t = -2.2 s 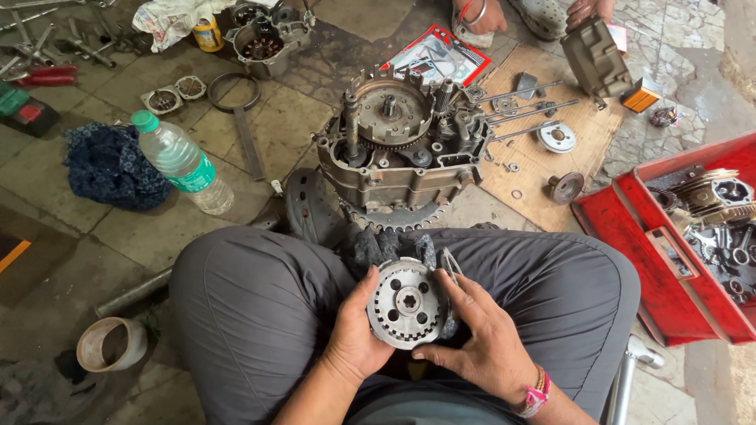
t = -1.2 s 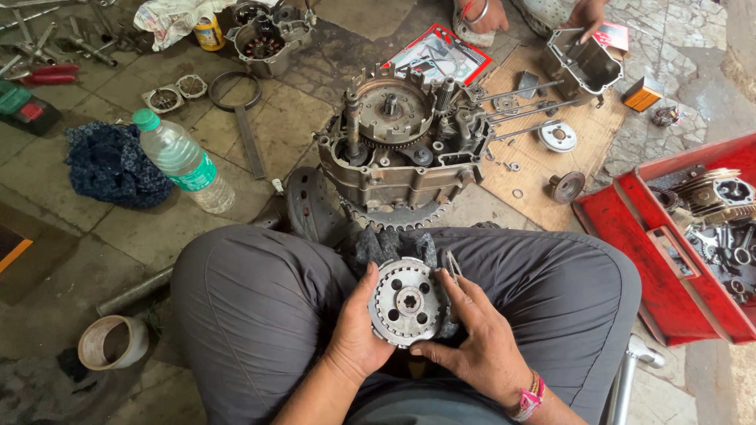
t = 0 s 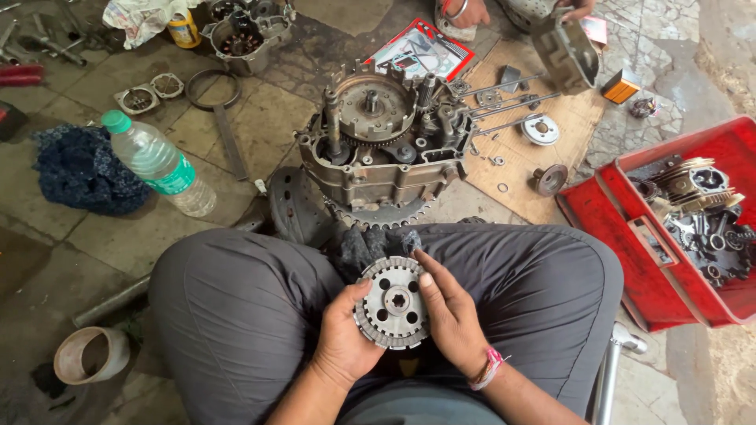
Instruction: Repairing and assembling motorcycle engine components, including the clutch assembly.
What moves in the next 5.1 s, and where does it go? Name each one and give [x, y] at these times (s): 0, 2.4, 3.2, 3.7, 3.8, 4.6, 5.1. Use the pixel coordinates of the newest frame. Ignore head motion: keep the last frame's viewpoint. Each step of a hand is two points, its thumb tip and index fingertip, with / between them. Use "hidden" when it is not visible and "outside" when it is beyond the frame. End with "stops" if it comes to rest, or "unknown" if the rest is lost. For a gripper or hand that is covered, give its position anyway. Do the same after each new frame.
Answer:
toothed clutch hub with plate stack: [397, 302] [411, 267] [400, 269] [399, 264] [398, 262] [413, 267] [414, 263]
clutch friction ring: [396, 302] [410, 281] hidden hidden hidden hidden hidden
silver clutch pressure plate: [540, 129] [561, 186] [400, 261] [399, 256] [400, 254] [411, 262] [414, 257]
left hand: [363, 281]/[395, 272] [382, 261]/[402, 264] [372, 250]/[409, 250] [374, 251]/[406, 248] [382, 253]/[407, 249] [395, 258]/[411, 250] [394, 254]/[403, 266]
right hand: [423, 280]/[417, 253] [601, 218]/[594, 197] [441, 288]/[427, 257] [407, 324]/[425, 236] [413, 326]/[416, 238] [431, 270]/[425, 265] [430, 269]/[419, 263]

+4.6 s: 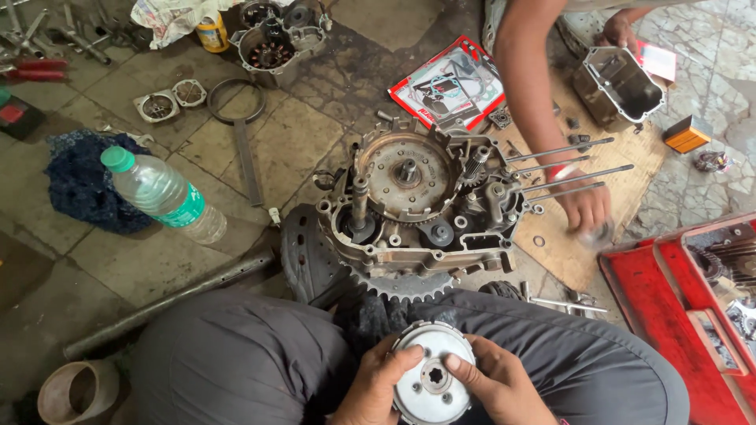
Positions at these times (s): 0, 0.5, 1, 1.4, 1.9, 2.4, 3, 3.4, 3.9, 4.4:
toothed clutch hub with plate stack: [433, 374] [433, 373] [437, 367] [449, 357] [490, 351] [608, 251] [575, 243] [573, 246] [597, 241] [597, 241]
silver clutch pressure plate: [433, 374] [432, 374] [434, 368] [445, 358] [489, 355] [609, 250] hidden hidden hidden hidden
left hand: [413, 352]/[432, 336] [412, 340]/[420, 346] [421, 354]/[428, 341] [425, 346]/[429, 332] [411, 323]/[423, 322] [422, 331]/[418, 321] [416, 327]/[411, 322] [418, 329]/[413, 322] [416, 327]/[410, 321] [323, 334]/[311, 297]
right hand: [452, 361]/[444, 343] [453, 370]/[440, 348] [469, 361]/[437, 340] [470, 357]/[441, 326] [511, 367]/[495, 318] [603, 257]/[622, 231] [568, 261]/[563, 232] [563, 272]/[569, 236] [539, 328]/[545, 290] [535, 325]/[543, 286]

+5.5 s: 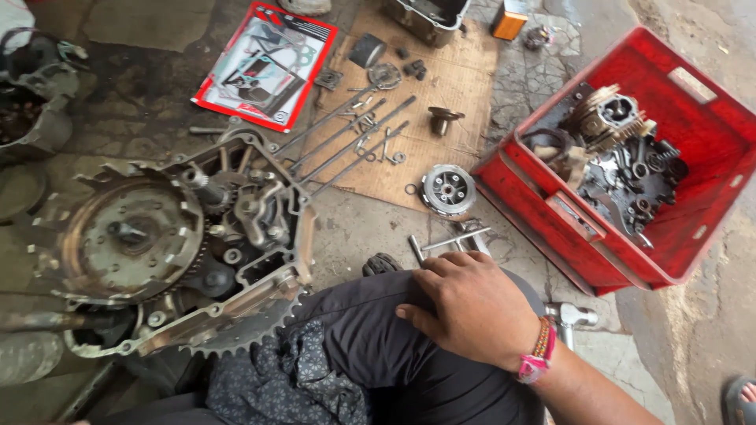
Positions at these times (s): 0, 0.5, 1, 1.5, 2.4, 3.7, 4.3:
engine crankcase with clutch basket and long studs: [183, 244] [183, 244] [183, 244] [183, 244] [183, 244] [226, 261] [226, 247]
left hand: outside/[120, 411] outside/[56, 417] [128, 415]/[110, 418] [138, 414]/[124, 417] [65, 395]/[74, 357] [97, 249]/[144, 253] [99, 253]/[148, 244]
right hand: [403, 314]/[424, 287] [407, 323]/[414, 277] [410, 327]/[418, 284] [407, 333]/[418, 298] [421, 256]/[416, 233] [332, 254]/[323, 245] [329, 243]/[323, 236]

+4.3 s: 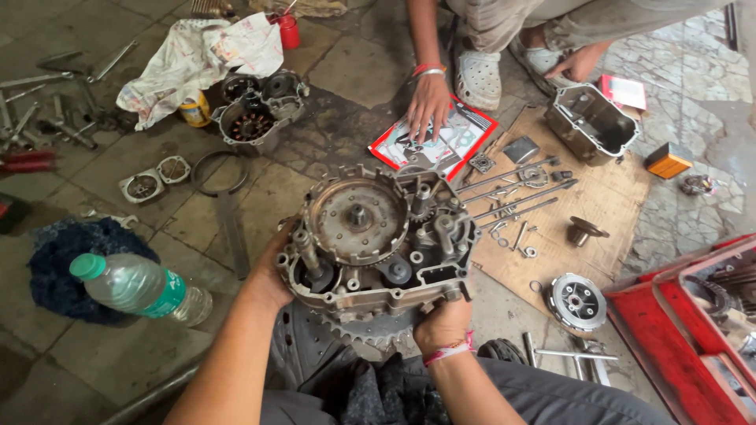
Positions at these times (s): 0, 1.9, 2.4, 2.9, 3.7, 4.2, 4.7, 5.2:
engine crankcase with clutch basket and long studs: [378, 244] [365, 237] [366, 233] [377, 235] [391, 246] stops
small square mesh oil strainer: hidden hidden hidden hidden hidden [478, 332] [411, 371] [382, 413]
dark speckled rag: [390, 392] [390, 392] [390, 392] [390, 392] [390, 392] [390, 392] [390, 392] [428, 414]
left hand: [295, 218]/[322, 224] [269, 212]/[300, 218] [264, 209]/[297, 213] [257, 204]/[277, 204] [242, 202]/[246, 210] [326, 355]/[319, 334] [397, 389]/[396, 378] [370, 418]/[366, 411]

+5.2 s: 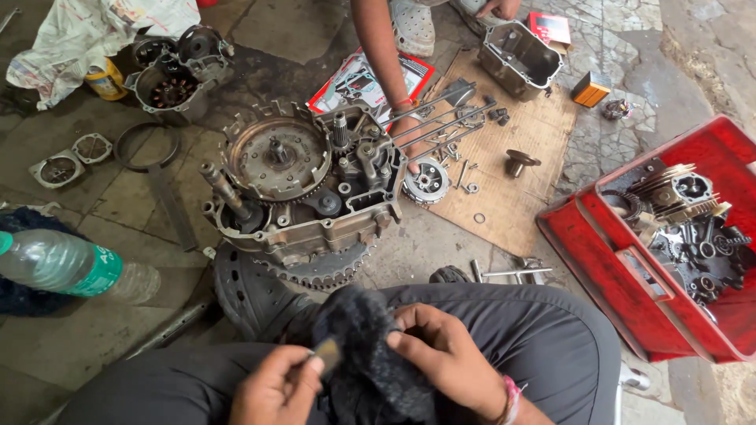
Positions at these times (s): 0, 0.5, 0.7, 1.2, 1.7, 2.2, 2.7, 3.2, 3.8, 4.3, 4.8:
small square mesh oil strainer: [325, 354] [355, 369] [350, 348] [357, 364] hidden hidden hidden hidden [326, 331] [374, 323] [377, 300]
dark speckled rag: [369, 348] [360, 350] [371, 350] [371, 361] [371, 362] [374, 362] [372, 356] [375, 371] [373, 395] [388, 373] [388, 373]
left hand: [313, 360]/[310, 355] [347, 367]/[351, 367] [341, 359]/[343, 357] [354, 362]/[350, 364] [351, 355]/[346, 358] [356, 365]/[351, 351] [368, 381]/[368, 363] [359, 366]/[353, 350] [313, 339]/[317, 333] [365, 308]/[358, 293] [364, 305]/[366, 299]
right hand: [385, 350]/[388, 337] [366, 366]/[361, 347] [386, 335]/[364, 318] [367, 352]/[364, 337] [361, 368]/[357, 333] [369, 365]/[361, 328] [370, 347]/[378, 343] [373, 345]/[367, 323] [365, 366]/[366, 333] [405, 326]/[381, 299] [402, 298]/[394, 282]

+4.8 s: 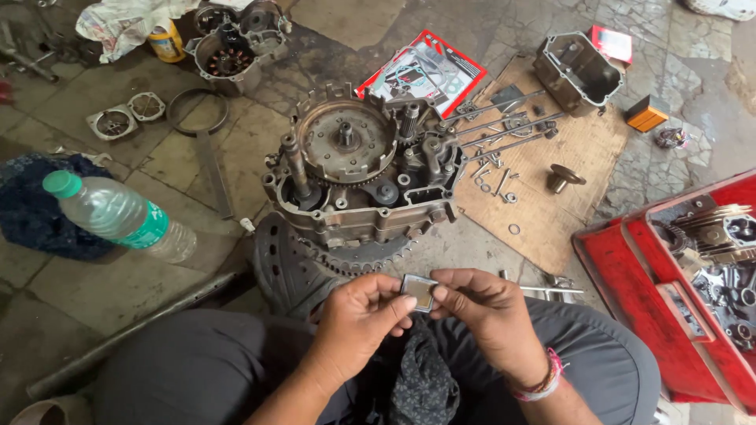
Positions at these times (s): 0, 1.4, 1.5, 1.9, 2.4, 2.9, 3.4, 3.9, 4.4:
engine crankcase with clutch basket and long studs: [361, 171] [361, 171] [361, 171] [361, 171] [361, 171] [361, 171] [361, 171] [374, 148] [366, 143]
small square mesh oil strainer: [418, 293] [423, 191] [423, 193] hidden hidden hidden hidden hidden hidden
left hand: [407, 296]/[407, 290] [414, 298]/[401, 268] [414, 299]/[401, 269] [413, 284]/[400, 251] [410, 221]/[412, 189] [409, 227]/[416, 193] [320, 190]/[261, 160] [281, 144]/[298, 138] [271, 126]/[277, 133]
right hand: [444, 295]/[436, 278] [433, 201]/[426, 186] [435, 210]/[422, 188] [437, 221]/[416, 190] [448, 224]/[444, 188] [450, 230]/[455, 190] [550, 124]/[510, 143] [531, 152]/[515, 158] [500, 181]/[491, 181]

